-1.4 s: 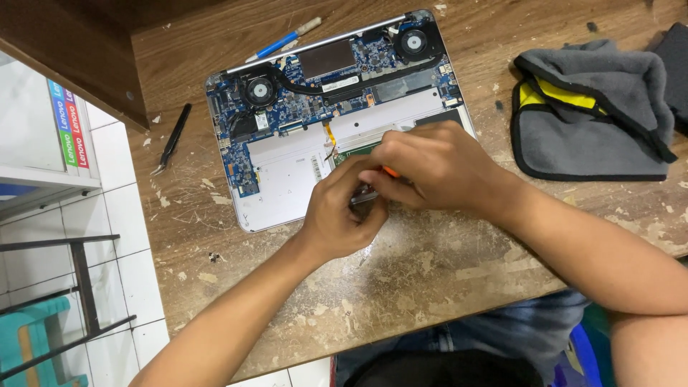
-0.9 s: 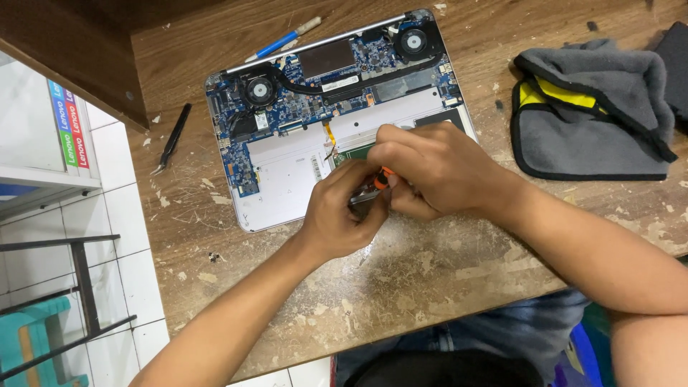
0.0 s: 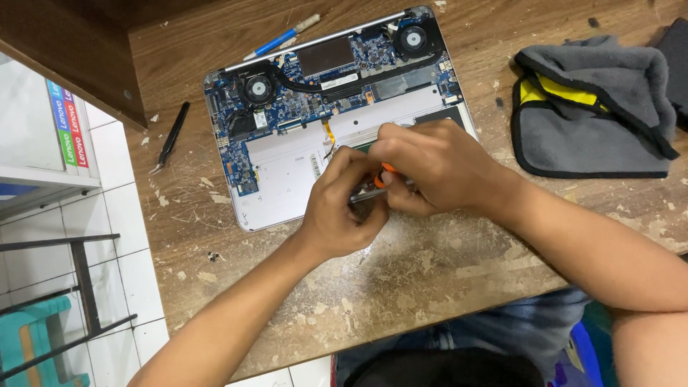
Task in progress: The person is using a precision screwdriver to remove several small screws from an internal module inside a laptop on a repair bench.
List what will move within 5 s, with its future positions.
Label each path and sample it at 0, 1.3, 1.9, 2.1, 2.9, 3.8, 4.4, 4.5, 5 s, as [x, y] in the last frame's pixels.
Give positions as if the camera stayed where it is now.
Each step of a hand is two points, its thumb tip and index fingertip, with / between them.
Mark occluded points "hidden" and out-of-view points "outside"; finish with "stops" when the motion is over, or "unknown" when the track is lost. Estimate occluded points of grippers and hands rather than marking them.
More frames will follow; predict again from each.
right hand: [383, 172]/[370, 163] [369, 170]/[369, 167] [374, 174]/[375, 172] [375, 164]/[372, 166] [379, 171]/[373, 168] [368, 175]/[374, 166] [367, 178]/[370, 173] [372, 173]/[369, 174] [370, 184]/[369, 173]

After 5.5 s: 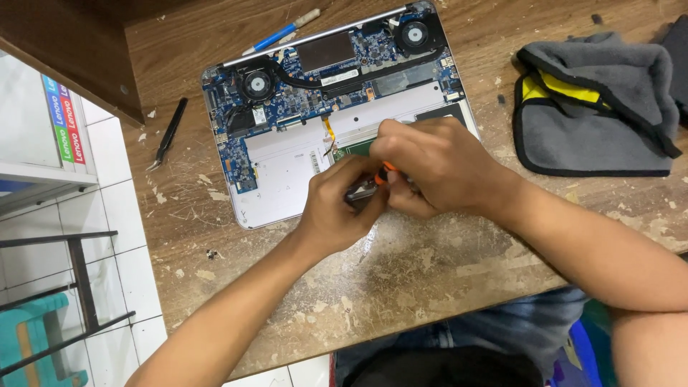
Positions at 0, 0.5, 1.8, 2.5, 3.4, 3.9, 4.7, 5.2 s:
right hand: [386, 170]/[374, 159] [382, 169]/[373, 164] [386, 171]/[372, 169] [383, 173]/[374, 165] [372, 160]/[372, 162] [364, 175]/[374, 168] [368, 171]/[378, 171] [367, 162]/[374, 162]

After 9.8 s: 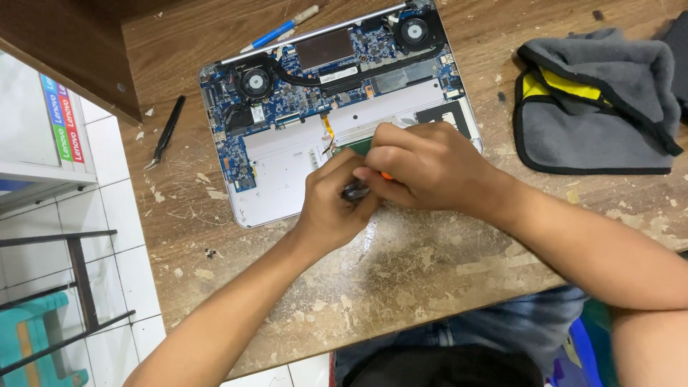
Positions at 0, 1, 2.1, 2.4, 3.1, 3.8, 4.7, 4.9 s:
orange-handled precision screwdriver: [385, 175] [390, 162] [384, 170] [386, 173] stops
left hand: [377, 177]/[374, 174] [385, 177]/[384, 167] [373, 178]/[376, 176] [381, 177]/[380, 168] [382, 183]/[386, 176] [383, 190]/[385, 173] [376, 179]/[380, 185] [374, 176]/[373, 180]

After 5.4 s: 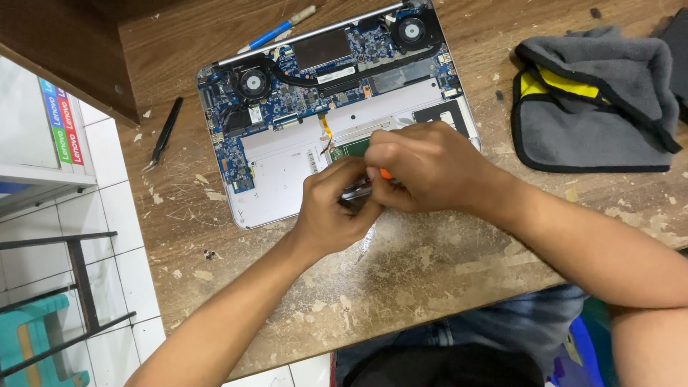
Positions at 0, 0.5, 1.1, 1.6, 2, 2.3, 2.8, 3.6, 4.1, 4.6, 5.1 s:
right hand: [371, 170]/[370, 163] [372, 179]/[367, 175] [368, 169]/[373, 169] [360, 175]/[374, 165] [369, 173]/[373, 169] [364, 183]/[368, 176] [382, 175]/[370, 165] [363, 175]/[369, 170] [374, 175]/[364, 166] [369, 172]/[364, 168] [363, 166]/[367, 158]

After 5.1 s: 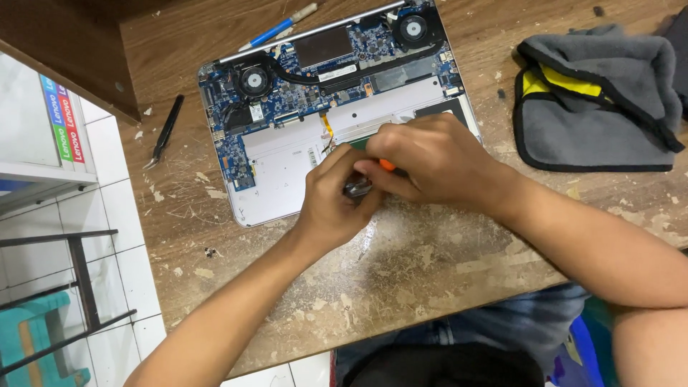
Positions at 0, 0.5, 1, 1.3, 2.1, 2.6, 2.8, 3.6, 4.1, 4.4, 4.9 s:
orange-handled precision screwdriver: [386, 164] [384, 168] [375, 177] [382, 172] [389, 156] [388, 165] [388, 160] [385, 170] [388, 161] [386, 162] [381, 177]
left hand: [379, 177]/[375, 167] [381, 180]/[381, 171] [381, 180]/[375, 176] [376, 176]/[374, 178] [375, 179]/[379, 180] [375, 183]/[379, 181] [381, 174]/[383, 170] [374, 176]/[371, 168] [387, 174]/[374, 169] [382, 178]/[382, 162] [377, 175]/[367, 172]
right hand: [364, 165]/[368, 156] [378, 162]/[372, 159] [377, 176]/[372, 173] [367, 176]/[369, 166] [364, 158]/[376, 143] [368, 160]/[374, 160] [376, 158]/[376, 150] [363, 168]/[368, 158] [370, 158]/[370, 152] [370, 158]/[369, 153] [364, 172]/[369, 173]

